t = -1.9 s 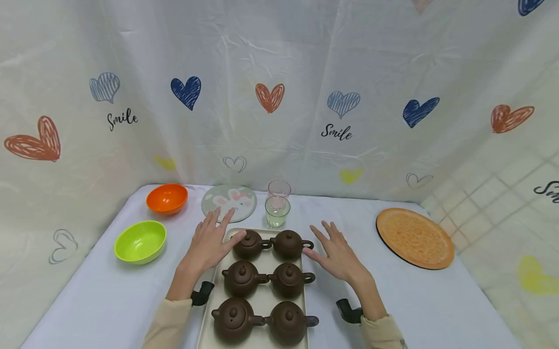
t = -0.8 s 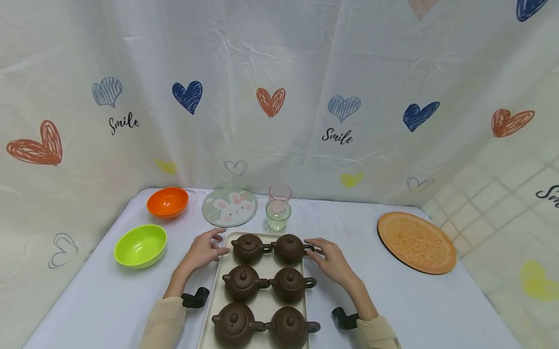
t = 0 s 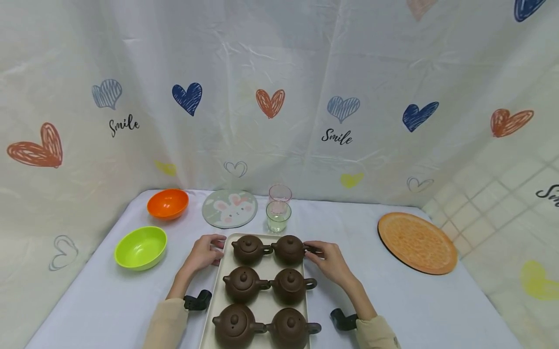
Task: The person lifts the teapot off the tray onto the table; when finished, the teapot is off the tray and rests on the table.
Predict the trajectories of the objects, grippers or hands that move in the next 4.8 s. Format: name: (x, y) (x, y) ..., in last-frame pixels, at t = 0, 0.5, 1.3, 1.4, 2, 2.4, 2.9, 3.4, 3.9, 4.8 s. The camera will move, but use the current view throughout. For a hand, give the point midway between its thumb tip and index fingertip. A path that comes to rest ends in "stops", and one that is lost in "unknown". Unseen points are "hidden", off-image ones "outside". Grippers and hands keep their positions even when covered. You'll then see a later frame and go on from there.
small brown clay teapot: (290, 249) (290, 249) (289, 250) (290, 250) (290, 250) (298, 245) (322, 243) (346, 245) (362, 249) (379, 254)
right hand: (312, 250) (311, 249) (312, 250) (312, 250) (313, 248) (322, 244) (345, 243) (371, 246) (388, 250) (406, 255)

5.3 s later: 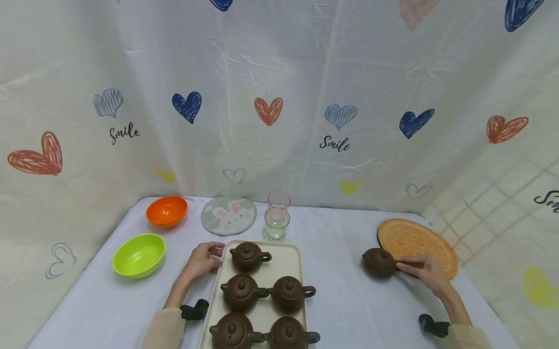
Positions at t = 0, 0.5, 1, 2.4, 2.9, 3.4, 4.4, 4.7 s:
right hand: (406, 264) (405, 263) (404, 254) (292, 242) (273, 251) (266, 256) stops

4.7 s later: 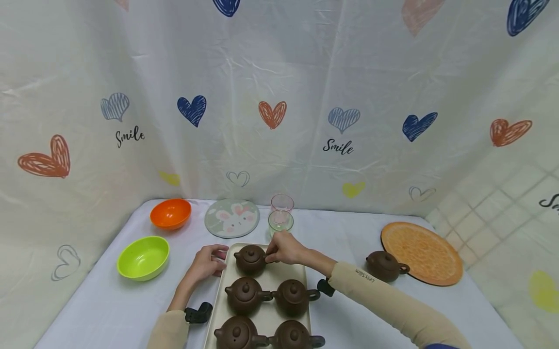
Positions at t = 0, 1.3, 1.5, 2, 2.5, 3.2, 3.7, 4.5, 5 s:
small flat brown clay teapot: (251, 258) (303, 242) (314, 242) (333, 248) (335, 254) stops
right hand: (273, 260) (328, 241) (338, 242) (356, 248) (359, 254) (359, 257) (358, 255) (331, 267) (317, 290)

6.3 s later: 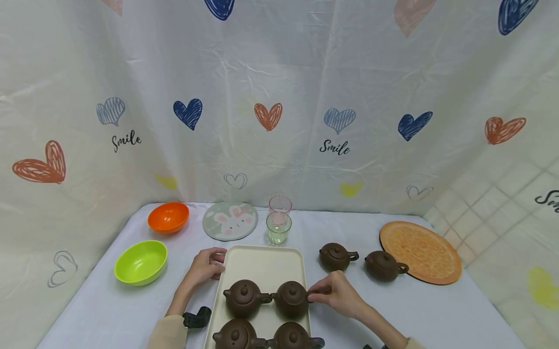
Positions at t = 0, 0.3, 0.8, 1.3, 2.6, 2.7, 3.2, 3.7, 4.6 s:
round brown clay teapot: (292, 299) (297, 295) (330, 285) (368, 291) (392, 301) stops
right hand: (315, 298) (322, 294) (357, 282) (396, 288) (420, 300) (420, 300) (416, 290) (375, 276) (288, 290)

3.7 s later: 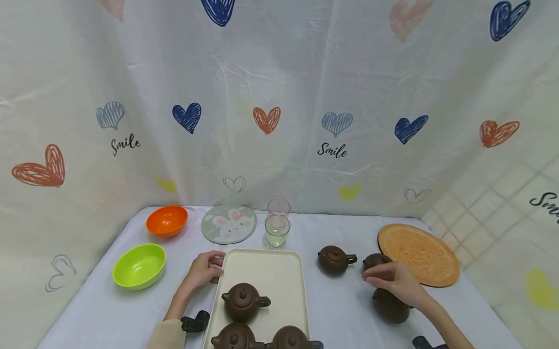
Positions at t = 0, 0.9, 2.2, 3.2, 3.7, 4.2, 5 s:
round brown clay teapot: (242, 302) (242, 302) (242, 302) (248, 302) (267, 290) (300, 287) (331, 292)
right hand: (373, 278) (287, 293) (267, 304) (271, 300) (291, 288) (325, 287) (354, 292)

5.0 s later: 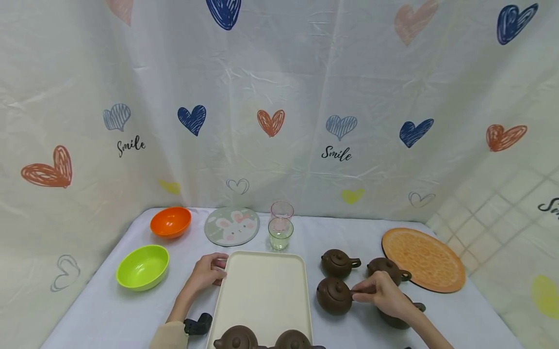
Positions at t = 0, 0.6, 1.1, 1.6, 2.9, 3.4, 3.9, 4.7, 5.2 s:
right hand: (358, 297) (356, 297) (356, 298) (356, 297) (332, 324) outside outside stops

